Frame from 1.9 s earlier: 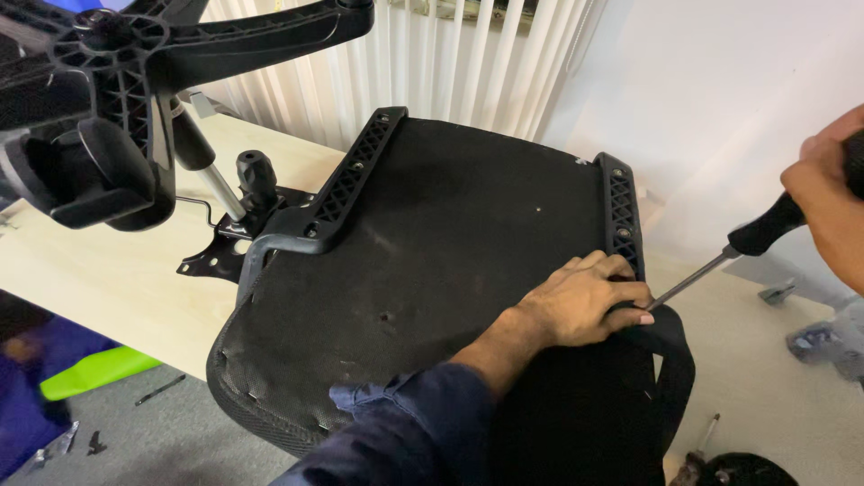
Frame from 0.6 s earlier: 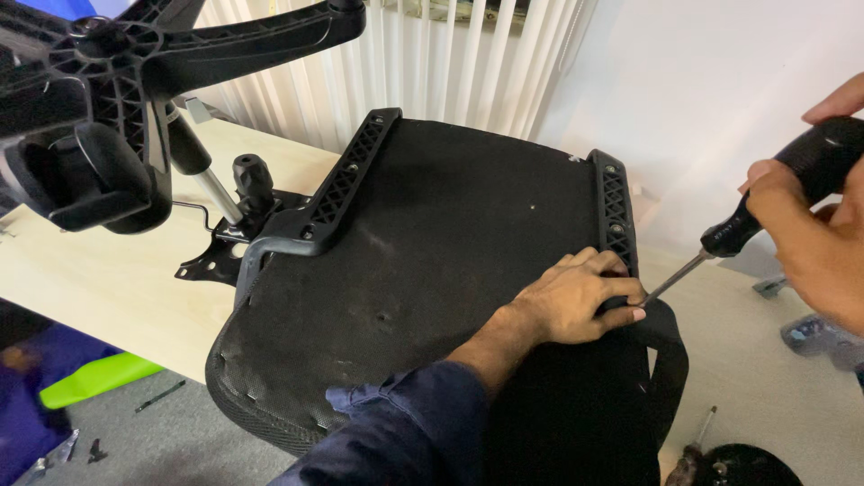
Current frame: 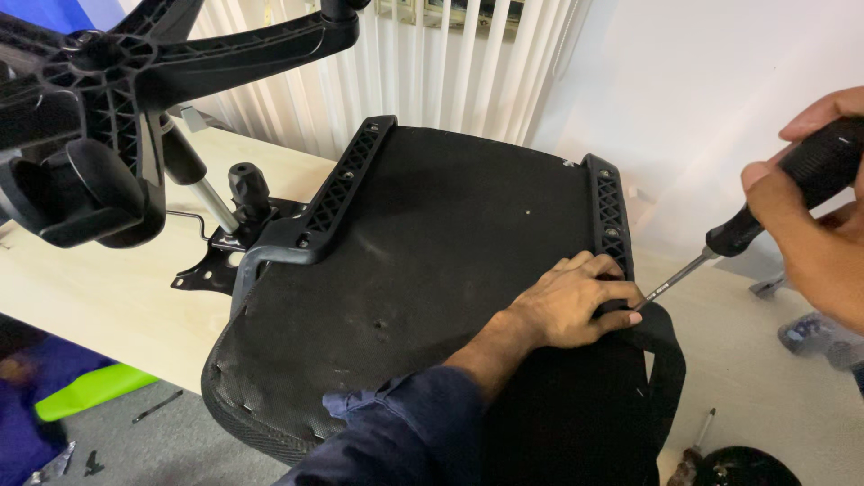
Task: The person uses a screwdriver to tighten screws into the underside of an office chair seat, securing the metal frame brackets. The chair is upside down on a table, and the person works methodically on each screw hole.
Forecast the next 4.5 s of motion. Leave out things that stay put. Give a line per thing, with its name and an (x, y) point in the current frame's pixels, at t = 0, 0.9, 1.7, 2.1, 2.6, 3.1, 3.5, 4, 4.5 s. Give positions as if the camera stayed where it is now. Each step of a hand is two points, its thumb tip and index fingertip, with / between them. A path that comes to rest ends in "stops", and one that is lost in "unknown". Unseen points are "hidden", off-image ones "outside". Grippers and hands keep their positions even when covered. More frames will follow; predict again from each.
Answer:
right hand: (759, 172)/(787, 129) (756, 159)/(727, 206) (778, 167)/(761, 170) (762, 142)/(765, 142) (772, 170)/(780, 153) (773, 177)/(796, 140) (794, 178)/(790, 154) (758, 141)/(773, 149) (763, 120)/(770, 148)

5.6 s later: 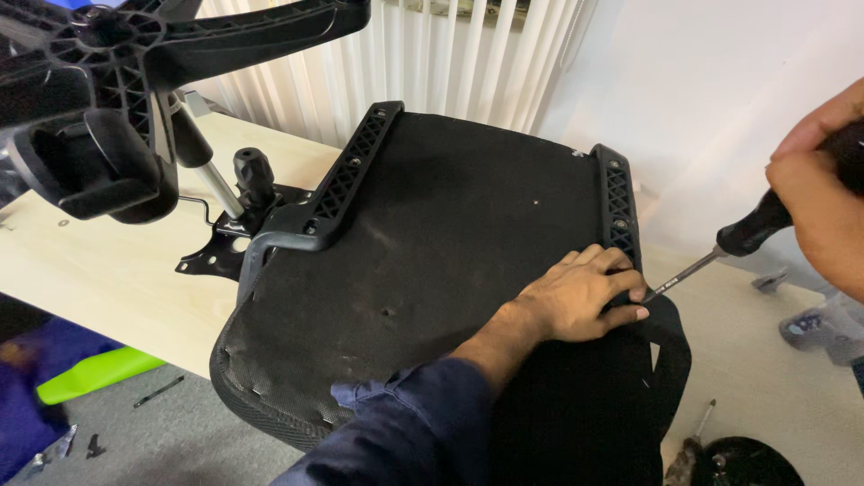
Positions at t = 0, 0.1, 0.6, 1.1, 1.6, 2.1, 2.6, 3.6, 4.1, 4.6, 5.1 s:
right hand: (785, 158)/(789, 177) (788, 161)/(790, 184) (766, 157)/(769, 169) (793, 160)/(812, 150) (794, 157)/(816, 140) (780, 152)/(798, 156) (759, 144)/(785, 136) (749, 146)/(780, 128) (787, 133)/(798, 146) (787, 163)/(809, 124) (784, 160)/(811, 143)

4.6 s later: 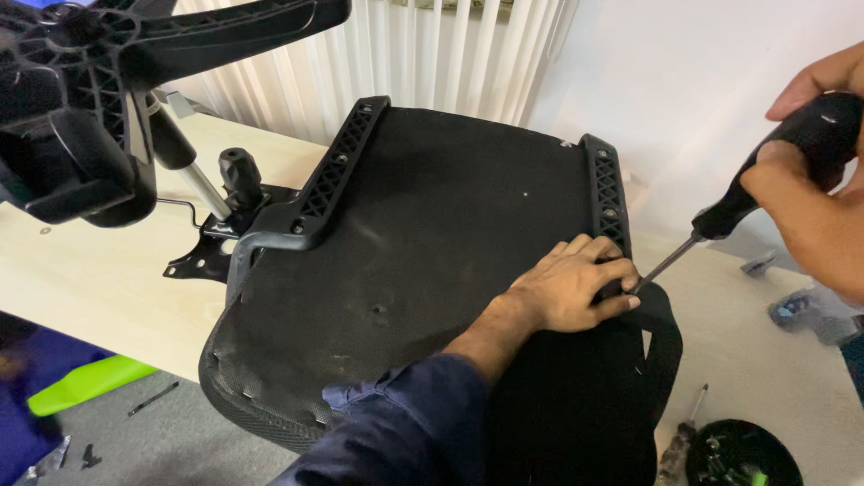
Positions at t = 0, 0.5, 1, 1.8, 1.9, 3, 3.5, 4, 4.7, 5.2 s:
black-handled screwdriver: (734, 207) (729, 214) (777, 239) (778, 231) (784, 231) (744, 211) (737, 212) (730, 208) (723, 194) (742, 209)
right hand: (767, 148)/(787, 109) (763, 145)/(789, 127) (849, 193)/outside (800, 158)/(831, 158) (808, 149)/(826, 146) (746, 161)/(789, 124) (759, 154)/(772, 133) (752, 152)/(742, 144) (717, 97)/(725, 103) (767, 158)/(774, 110)

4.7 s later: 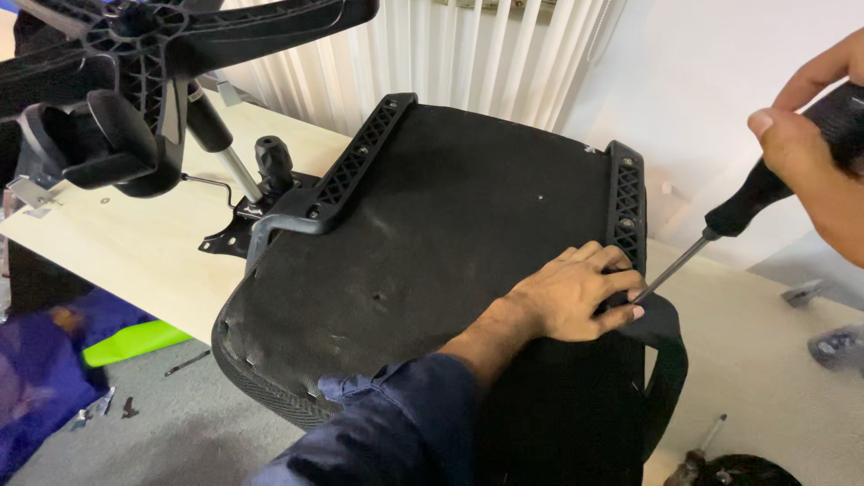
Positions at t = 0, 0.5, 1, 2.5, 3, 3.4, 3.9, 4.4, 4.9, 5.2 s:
black-handled screwdriver: (745, 204) (757, 218) (789, 236) (766, 226) (734, 227) (752, 247) (756, 231) (730, 228) (741, 229) (738, 230)
left hand: (637, 314)/(639, 296) (639, 316)/(640, 299) (636, 336)/(635, 307) (641, 317)/(639, 301) stops
right hand: (744, 101)/(755, 107) (789, 166)/(797, 115) (816, 178)/outside (795, 166)/(859, 126) (739, 172)/(794, 141) (756, 207)/(799, 161) (745, 172)/(812, 141) (733, 173)/(785, 145) (746, 172)/(808, 122) (746, 171)/(791, 125)

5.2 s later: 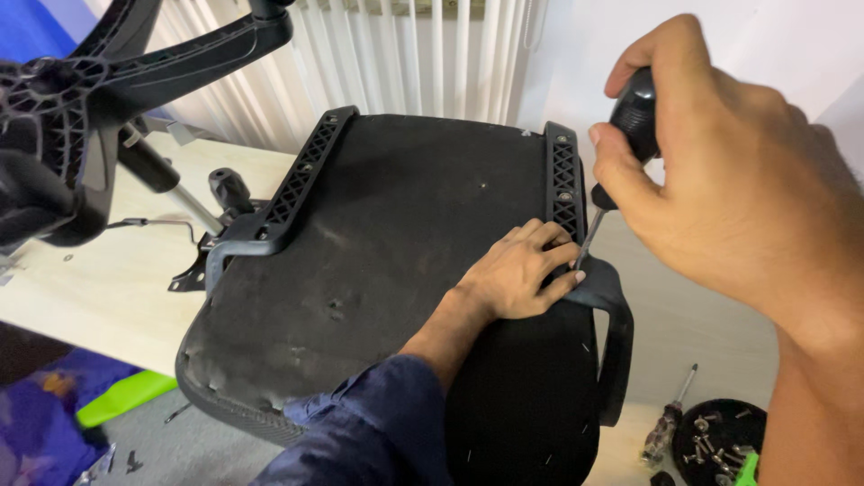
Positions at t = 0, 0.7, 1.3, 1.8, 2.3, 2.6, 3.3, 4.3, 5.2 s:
black-handled screwdriver: (610, 182) (615, 180) (608, 184) (618, 195) (628, 185) (626, 176) (618, 159) (612, 176) (650, 180)
right hand: (607, 127)/(636, 80) (615, 120)/(654, 79) (609, 134)/(649, 85) (624, 116)/(657, 123) (647, 113)/(663, 104) (630, 126)/(650, 116) (626, 91)/(662, 51) (616, 124)/(645, 78) (637, 119)/(698, 75)

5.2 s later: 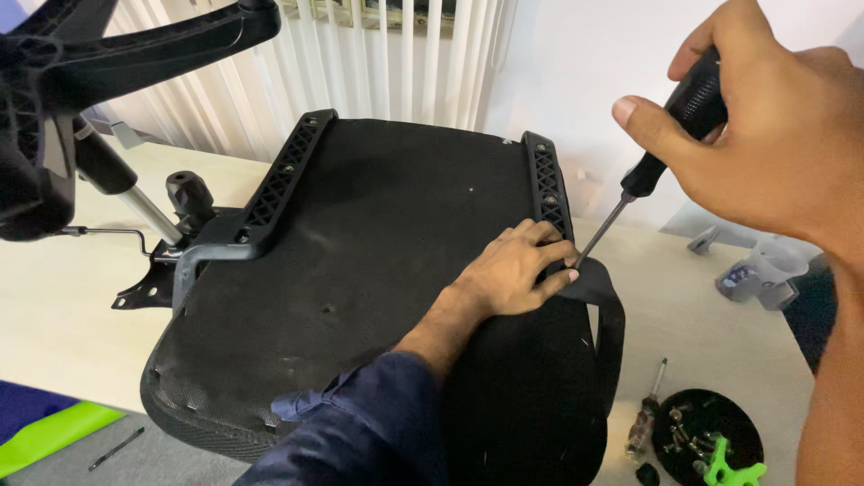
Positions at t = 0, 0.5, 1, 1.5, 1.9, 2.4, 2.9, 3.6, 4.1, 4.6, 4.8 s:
right hand: (640, 108)/(690, 69) (659, 100)/(704, 72) (648, 126)/(670, 95) (640, 97)/(696, 93) (634, 113)/(693, 116) (664, 164)/(665, 121) (636, 116)/(704, 103) (646, 95)/(676, 73) (656, 85)/(662, 71) (692, 89)/(701, 49) (694, 87)/(704, 60)

